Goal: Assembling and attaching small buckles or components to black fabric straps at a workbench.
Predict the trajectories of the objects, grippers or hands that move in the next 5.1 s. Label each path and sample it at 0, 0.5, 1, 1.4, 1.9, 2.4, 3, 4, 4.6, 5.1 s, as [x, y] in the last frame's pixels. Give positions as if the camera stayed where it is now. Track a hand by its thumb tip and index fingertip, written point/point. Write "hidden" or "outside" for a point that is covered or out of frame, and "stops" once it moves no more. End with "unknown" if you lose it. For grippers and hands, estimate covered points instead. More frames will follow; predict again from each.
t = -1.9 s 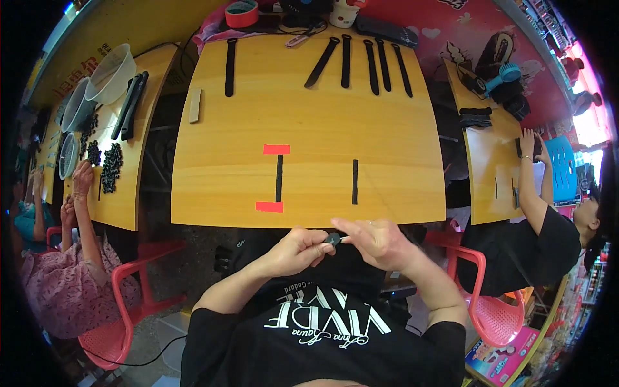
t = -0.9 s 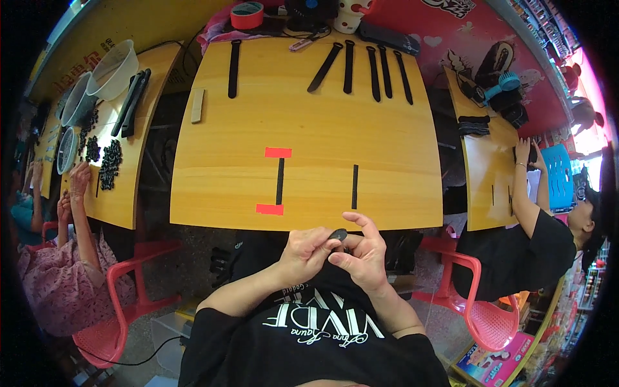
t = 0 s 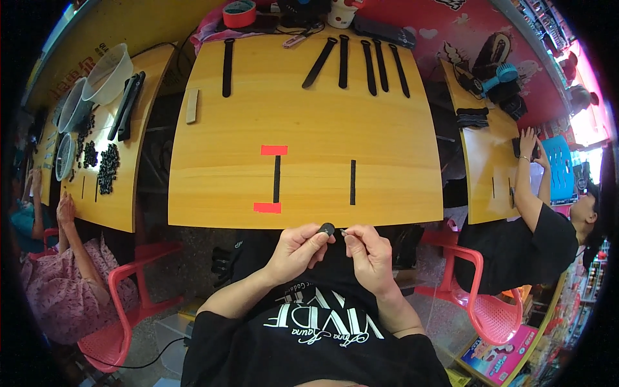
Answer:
black fabric strap: hidden hidden [311, 267] [310, 278] [299, 287] [303, 286] [381, 334] [412, 138] [415, 144] [415, 144]
dark gray watch-style strap: [326, 231] [330, 234] [317, 257] [314, 264] [306, 269] [308, 268] [146, 202] [315, 256] [312, 260] [325, 266]
thin metal pick tool: [344, 233] hidden hidden hidden hidden [339, 287] hidden hidden [341, 248] [348, 251]
left hand: [323, 234]/[332, 242] [329, 239]/[331, 244] [327, 225]/[345, 232] [323, 227]/[341, 235] [315, 240]/[329, 242] [308, 243]/[318, 253] [113, 154]/[122, 153] [325, 203]/[336, 217] [328, 223]/[338, 224] [335, 246]/[347, 249]
right hand: [347, 236]/[346, 235] [341, 239]/[344, 237] [335, 237]/[348, 242] [326, 249]/[342, 244] [322, 261]/[333, 259] [314, 289]/[327, 293] [489, 328]/[485, 324] [409, 178]/[416, 178] [348, 253]/[344, 246] [351, 260]/[353, 256]

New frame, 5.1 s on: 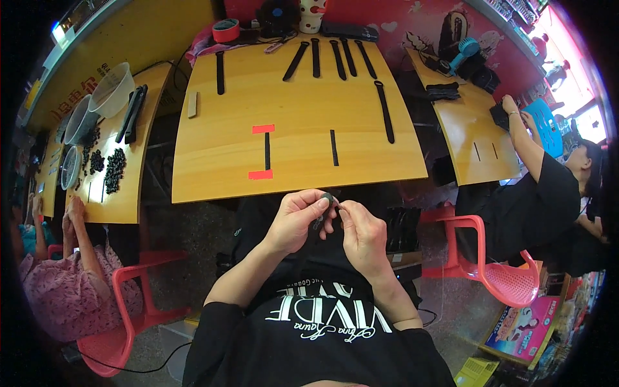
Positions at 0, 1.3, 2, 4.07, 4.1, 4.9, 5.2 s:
dark gray watch-style strap: [318, 222] [326, 210] [319, 219] [308, 225] [307, 226] [309, 214] [311, 215]
left hand: [325, 199]/[336, 203] [323, 213]/[325, 222] [317, 221]/[319, 228] [309, 227]/[309, 224] [308, 228]/[307, 226] [309, 216]/[313, 215] [312, 218]/[314, 223]
right hand: [342, 213]/[343, 208] [353, 220]/[346, 209] [330, 230]/[323, 195] [329, 229]/[322, 218] [328, 230]/[320, 218] [319, 222]/[327, 214] [318, 222]/[331, 220]

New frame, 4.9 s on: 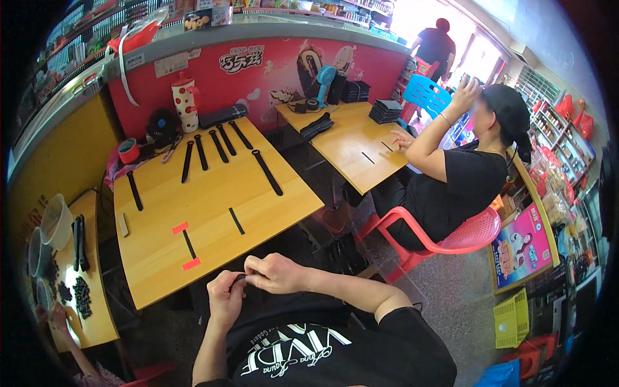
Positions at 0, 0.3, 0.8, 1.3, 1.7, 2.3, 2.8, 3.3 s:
dark gray watch-style strap: [240, 279] [242, 279] [242, 275] [252, 274] [258, 297] [254, 306] [251, 304] [252, 298]
left hand: [242, 281]/[244, 279] [245, 281]/[249, 285] [241, 272]/[247, 279] [250, 276]/[255, 279] [256, 279]/[258, 281] [242, 280]/[247, 285] [240, 285]/[250, 290] [244, 280]/[254, 291]
right hand: [249, 280]/[251, 272] [250, 281]/[260, 276] [249, 276]/[259, 274] [258, 275]/[267, 275] [268, 282]/[273, 276] [261, 287]/[262, 279] [259, 292]/[259, 285] [254, 292]/[267, 284]

